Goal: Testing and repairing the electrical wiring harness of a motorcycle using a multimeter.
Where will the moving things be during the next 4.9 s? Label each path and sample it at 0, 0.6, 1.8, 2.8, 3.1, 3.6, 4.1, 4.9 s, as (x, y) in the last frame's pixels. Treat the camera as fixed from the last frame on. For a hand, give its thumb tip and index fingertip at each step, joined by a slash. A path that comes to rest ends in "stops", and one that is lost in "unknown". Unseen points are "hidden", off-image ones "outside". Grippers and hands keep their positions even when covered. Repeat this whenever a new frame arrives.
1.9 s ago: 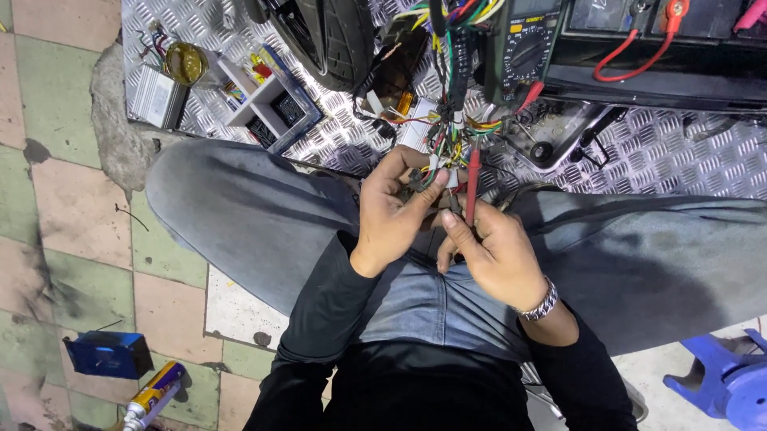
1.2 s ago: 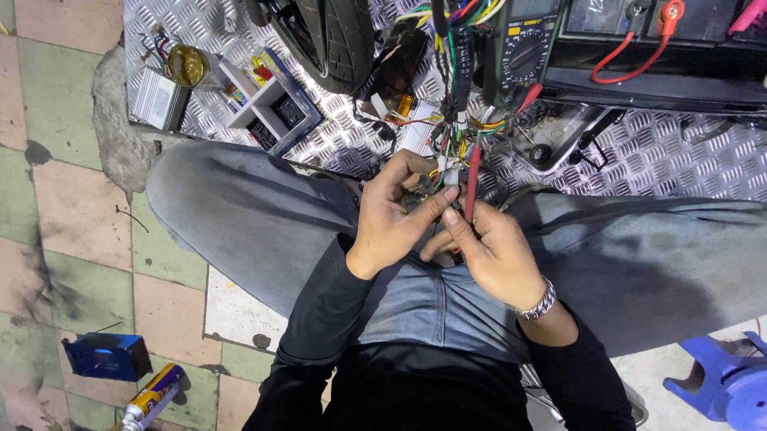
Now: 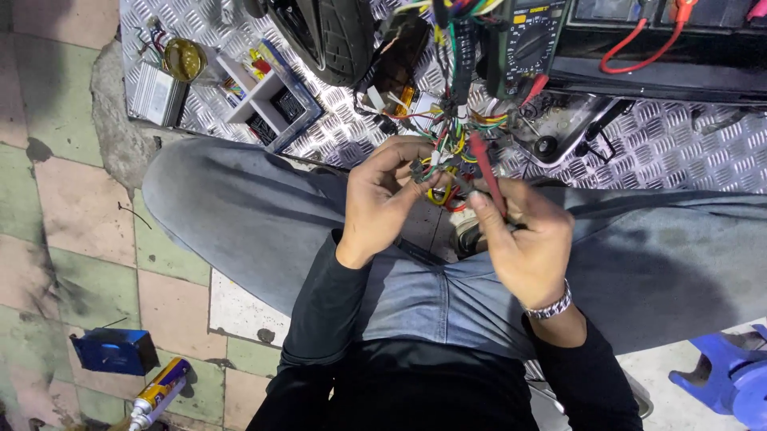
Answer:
red multimeter probe: (487, 171) (471, 175) (531, 156) (422, 178) (425, 178) (419, 172) (427, 173) (424, 178)
wiring harness with white connectors: (446, 144) (449, 143) (400, 126) (410, 128) (413, 128) (419, 123) stops
left hand: (442, 171)/(438, 151) (434, 171)/(440, 156) (372, 153)/(346, 103) (357, 103)/(364, 101) (369, 110)/(369, 105) (379, 117)/(377, 110) (382, 116)/(380, 110) (389, 121)/(384, 112)
right hand: (478, 193)/(479, 185) (476, 181)/(483, 170) (546, 175)/(525, 174) (412, 176)/(411, 167) (415, 175)/(414, 165) stops

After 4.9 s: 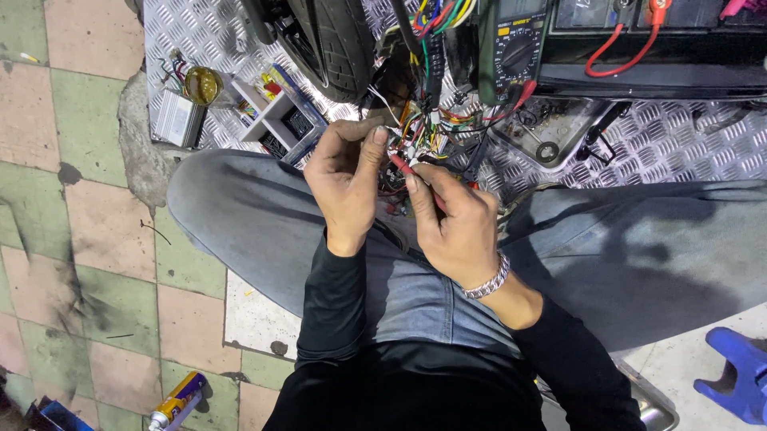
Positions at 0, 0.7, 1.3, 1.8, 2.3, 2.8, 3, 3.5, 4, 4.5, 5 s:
red multimeter probe: (417, 181) (420, 185) (423, 196) (425, 191) (434, 195) (470, 191) (436, 168) (465, 190) (479, 194) (451, 222) (466, 186)
black multimeter probe: hidden hidden hidden hidden hidden hidden hidden (443, 187) (442, 180) (445, 192) (510, 167)
wiring harness with white connectors: (415, 134) (417, 135) (421, 139) (425, 139) (431, 142) (396, 132) (395, 131) (424, 144) (429, 140) (428, 137) (406, 139)
left hand: (384, 131)/(379, 122) (383, 135)/(381, 130) (392, 145)/(390, 139) (404, 148)/(410, 158) (417, 150)/(421, 159) (350, 110)/(365, 127) (335, 109)/(359, 127) (418, 220)/(417, 226) (419, 156)/(410, 139) (414, 140)/(411, 156) (376, 126)/(382, 150)
right hand: (412, 178)/(411, 172) (422, 191)/(421, 178) (428, 204)/(418, 205) (425, 199)/(424, 195) (438, 207)/(436, 200) (455, 177)/(465, 211) (401, 168)/(425, 184) (432, 189)/(438, 181) (446, 190)/(450, 187) (443, 197)/(444, 185) (469, 189)/(452, 182)

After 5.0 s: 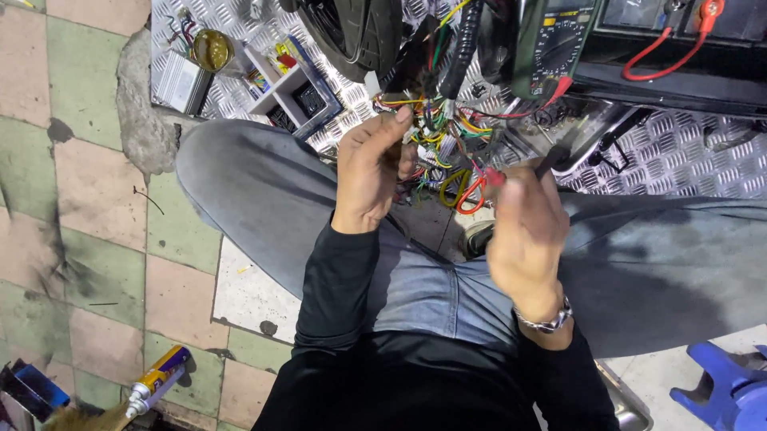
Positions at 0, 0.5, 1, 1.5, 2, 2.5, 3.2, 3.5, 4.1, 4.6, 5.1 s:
red multimeter probe: (495, 181) (452, 177) (459, 177) (415, 152) (406, 149) (402, 158) (404, 162) (405, 162) (407, 161) (410, 159) (428, 162)
black multimeter probe: (545, 164) (520, 161) (520, 152) (570, 219) (546, 172) (514, 195) (513, 192) (512, 190) (513, 191) (519, 184) (497, 196)
wiring harness with white connectors: (434, 127) (434, 128) (447, 121) (415, 114) (411, 117) (412, 126) (413, 131) (413, 129) (416, 129) (418, 125) (434, 124)
left hand: (403, 110)/(406, 137) (405, 114)/(407, 140) (425, 130)/(425, 137) (409, 126)/(393, 136) (458, 138)/(456, 119) (452, 151)/(450, 126) (460, 154)/(450, 127) (460, 154)/(447, 126) (461, 148)/(457, 131) (467, 150)/(462, 133) (476, 165)/(476, 149)
right hand: (500, 184)/(480, 176) (435, 168)/(443, 163) (442, 161)/(447, 159) (695, 198)/(636, 189) (540, 169)/(542, 142) (491, 178)/(508, 166) (494, 169)/(511, 157) (486, 169)/(505, 161) (485, 164)/(495, 164) (505, 168)/(513, 154) (456, 189)/(483, 173)

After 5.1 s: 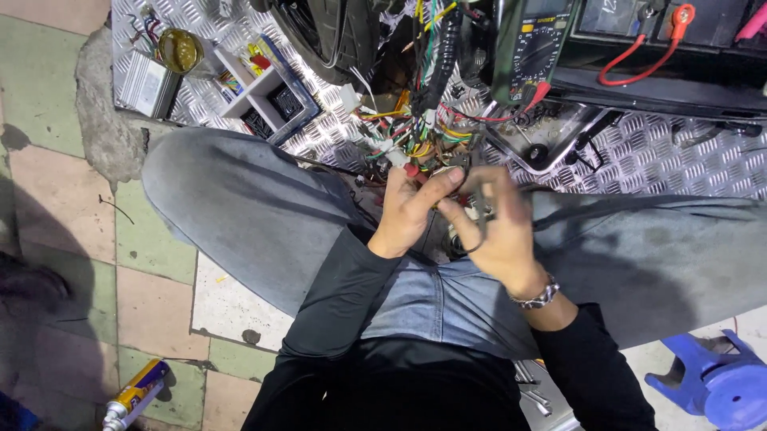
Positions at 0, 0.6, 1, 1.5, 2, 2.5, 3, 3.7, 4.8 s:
red multimeter probe: (413, 172) (429, 183) (424, 188) (428, 184) (431, 193) (519, 209) (559, 202) hidden hidden
black multimeter probe: (481, 206) (477, 220) (466, 225) (481, 219) (491, 232) (546, 248) (578, 208) (533, 155) (532, 153)
wiring harness with white connectors: (418, 134) (419, 133) (422, 134) (424, 133) (421, 133) (403, 130) stops
left hand: (460, 176)/(460, 160) (403, 156)/(397, 156) (412, 149)/(401, 150) (409, 145)/(398, 147) (407, 139)/(400, 150) (388, 172)/(369, 184) (483, 212)/(474, 202) (481, 160)/(488, 137) (506, 144)/(497, 137)
right hand: (441, 199)/(467, 183) (448, 197)/(455, 197) (431, 207)/(439, 209) (435, 211)/(462, 204) (445, 219)/(462, 218) (514, 233)/(528, 225) (609, 220)/(585, 224) (548, 200)/(526, 179) (541, 171)/(530, 135)

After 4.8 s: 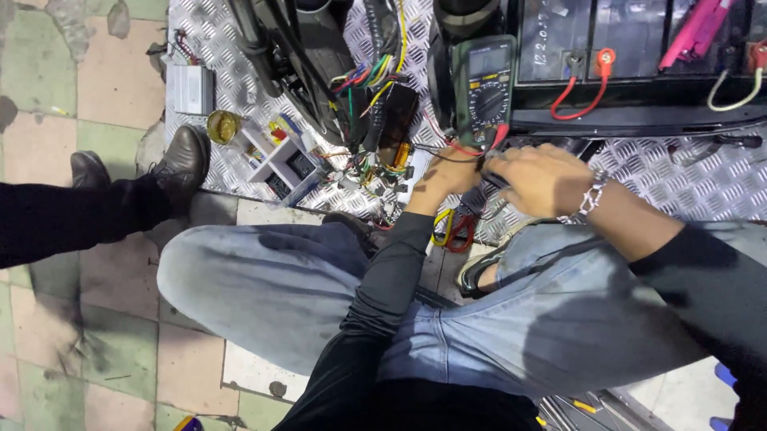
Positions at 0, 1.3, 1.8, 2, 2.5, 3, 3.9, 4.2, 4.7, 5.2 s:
wiring harness with white connectors: (366, 168) (366, 168) (366, 173) (365, 174) (356, 184) stops
sleeved multicolored wire bundle: (369, 75) (379, 96) (397, 88) (404, 93) (385, 89) (384, 96) (361, 112) (361, 122) (367, 120) (364, 117)
left hand: (480, 173)/(473, 166) (329, 138)/(323, 135) (306, 162)/(289, 143) (326, 152)/(314, 143) (336, 134)/(347, 123) (349, 140)/(352, 138) (330, 162)/(328, 169) (331, 171)/(323, 172) (322, 172)/(301, 177) (330, 157)/(326, 146)
right hand: (503, 194)/(492, 162) (366, 104)/(376, 99) (378, 100)/(360, 85) (392, 100)/(363, 93) (384, 107)/(386, 111) (394, 111)/(379, 112) (373, 128)/(366, 123) (371, 137)/(361, 134) (382, 137)/(352, 129) (365, 115)/(340, 112)

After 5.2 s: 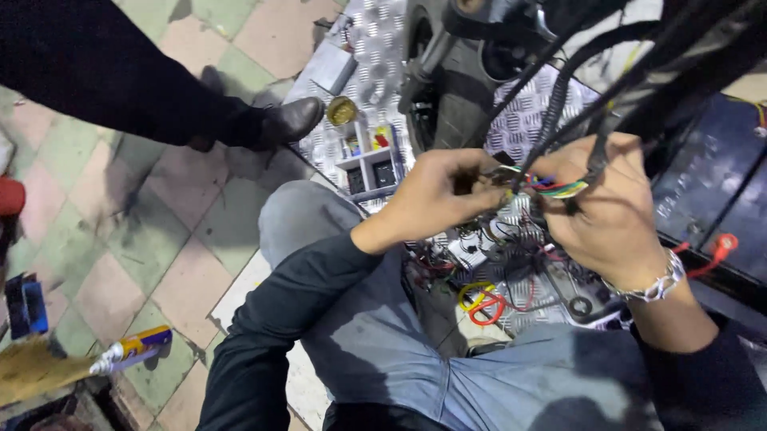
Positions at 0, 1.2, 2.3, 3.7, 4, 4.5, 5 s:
sleeved multicolored wire bundle: (555, 188) (556, 194) (584, 212) (579, 207) (581, 204) (584, 211) (594, 208)
left hand: (496, 200)/(498, 190) (482, 180)/(506, 157) (416, 80)/(422, 72) (475, 134)/(477, 130) (488, 167)/(492, 165) (490, 168)/(497, 158) (469, 109)/(444, 137)
right hand: (546, 185)/(534, 173) (534, 173)/(529, 173) (525, 166)/(528, 160) (539, 184)/(524, 160) (535, 176)/(519, 158) (532, 193)/(525, 166) (552, 184)/(537, 165)

